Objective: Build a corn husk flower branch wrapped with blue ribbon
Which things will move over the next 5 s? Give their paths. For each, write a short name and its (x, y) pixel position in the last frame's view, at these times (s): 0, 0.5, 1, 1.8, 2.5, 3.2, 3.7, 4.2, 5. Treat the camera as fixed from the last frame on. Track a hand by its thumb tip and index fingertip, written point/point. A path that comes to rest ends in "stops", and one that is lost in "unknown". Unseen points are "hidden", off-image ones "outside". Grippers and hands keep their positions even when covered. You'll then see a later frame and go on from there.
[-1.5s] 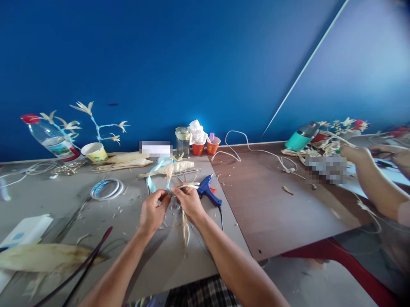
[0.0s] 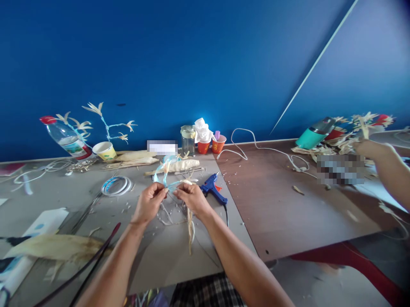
corn husk flower branch wrapped with blue ribbon: (167, 186) (166, 185) (152, 180) (164, 183) (173, 185) (179, 184) (174, 185) stops
left hand: (168, 189)/(165, 194) (167, 189)/(165, 194) (156, 182)/(155, 184) (165, 187)/(164, 191) (169, 190)/(170, 194) (173, 195)/(180, 190) (172, 190)/(171, 187) stops
right hand: (172, 191)/(177, 195) (171, 191)/(175, 195) (186, 181)/(187, 184) (172, 190)/(169, 188) (173, 190)/(171, 195) (177, 187)/(177, 190) (172, 189)/(173, 193) (173, 189)/(174, 193) (177, 184)/(179, 185)

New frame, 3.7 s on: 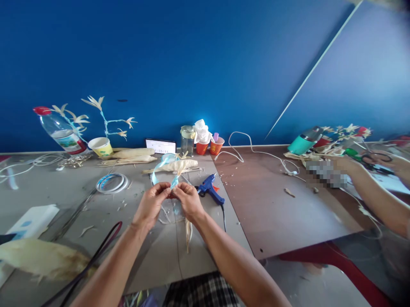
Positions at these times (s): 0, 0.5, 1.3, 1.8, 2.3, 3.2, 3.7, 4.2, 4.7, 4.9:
corn husk flower branch wrapped with blue ribbon: (174, 183) (173, 183) (172, 184) (173, 184) (175, 184) (175, 185) (177, 187) (181, 189) stops
left hand: (172, 188)/(170, 186) (173, 188)/(170, 187) (173, 189)/(170, 188) (172, 188)/(169, 187) (174, 190)/(172, 190) (174, 191)/(171, 190) (177, 193)/(174, 192) (183, 198)/(180, 197) stops
right hand: (172, 187)/(173, 191) (173, 187)/(174, 191) (179, 182)/(180, 183) (184, 182)/(183, 177) (185, 179)/(186, 186) (185, 178)/(187, 185) (188, 183)/(189, 173) (188, 186)/(190, 179) (184, 175)/(188, 188) (178, 182)/(184, 191)

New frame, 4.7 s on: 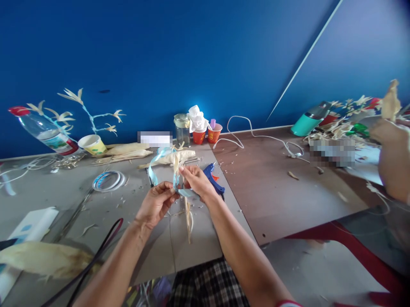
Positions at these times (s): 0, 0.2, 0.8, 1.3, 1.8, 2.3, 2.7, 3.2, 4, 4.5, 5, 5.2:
right hand: (178, 168)/(184, 180) (173, 176)/(181, 184) (176, 181)/(179, 185) (176, 183)/(176, 187) (176, 178)/(178, 182) (177, 173)/(179, 178) (176, 173)/(178, 177) (176, 179)/(174, 180) (177, 179)/(172, 178) (176, 179)/(172, 178) (173, 181)/(170, 181) (172, 181)/(171, 181)

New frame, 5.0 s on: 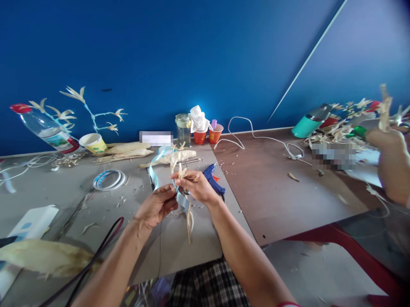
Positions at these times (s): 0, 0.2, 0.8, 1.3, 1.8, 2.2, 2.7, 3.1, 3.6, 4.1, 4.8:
left hand: (179, 190)/(175, 193) (179, 189)/(180, 190) (174, 187)/(173, 186) (177, 185)/(175, 181) (176, 182)/(173, 179) (176, 184)/(172, 183) (176, 184)/(173, 184) (175, 186)/(171, 183) (174, 185)/(171, 182) (176, 184)/(171, 183) (177, 186)/(173, 185)
right hand: (174, 180)/(171, 180) (174, 180)/(172, 181) (180, 172)/(177, 171) (177, 175)/(176, 178) (177, 174)/(175, 177) (177, 178)/(173, 181) (176, 178)/(175, 182) (177, 178)/(173, 183) (176, 179)/(174, 183) (173, 178)/(182, 182) (173, 179)/(179, 188)

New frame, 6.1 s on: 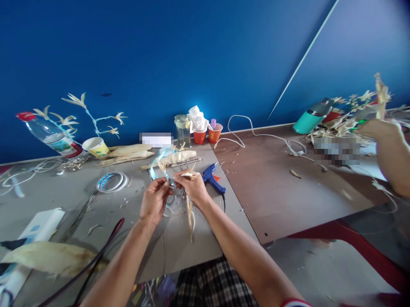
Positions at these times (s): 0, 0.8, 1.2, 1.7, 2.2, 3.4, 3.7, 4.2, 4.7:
left hand: (173, 182)/(168, 181) (171, 182)/(166, 180) (168, 181)/(164, 180) (168, 181)/(164, 179) (167, 180)/(163, 179) (171, 182)/(163, 178) (173, 182)/(165, 178) (175, 184)/(171, 179) (178, 186)/(176, 185)
right hand: (173, 176)/(174, 178) (172, 175)/(173, 178) (171, 181)/(167, 185) (171, 184)/(172, 187) (170, 181)/(172, 177) (170, 182)/(168, 181) (170, 179)/(171, 181) (173, 176)/(176, 179) (173, 178)/(174, 182)

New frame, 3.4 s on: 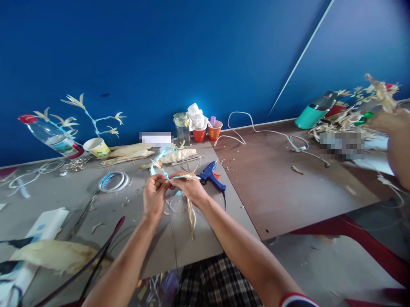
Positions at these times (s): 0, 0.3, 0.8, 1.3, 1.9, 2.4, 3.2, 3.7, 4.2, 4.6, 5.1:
left hand: (171, 180)/(163, 177) (173, 180)/(165, 176) (174, 182)/(171, 177) (178, 184)/(176, 183) (171, 179)/(166, 180) stops

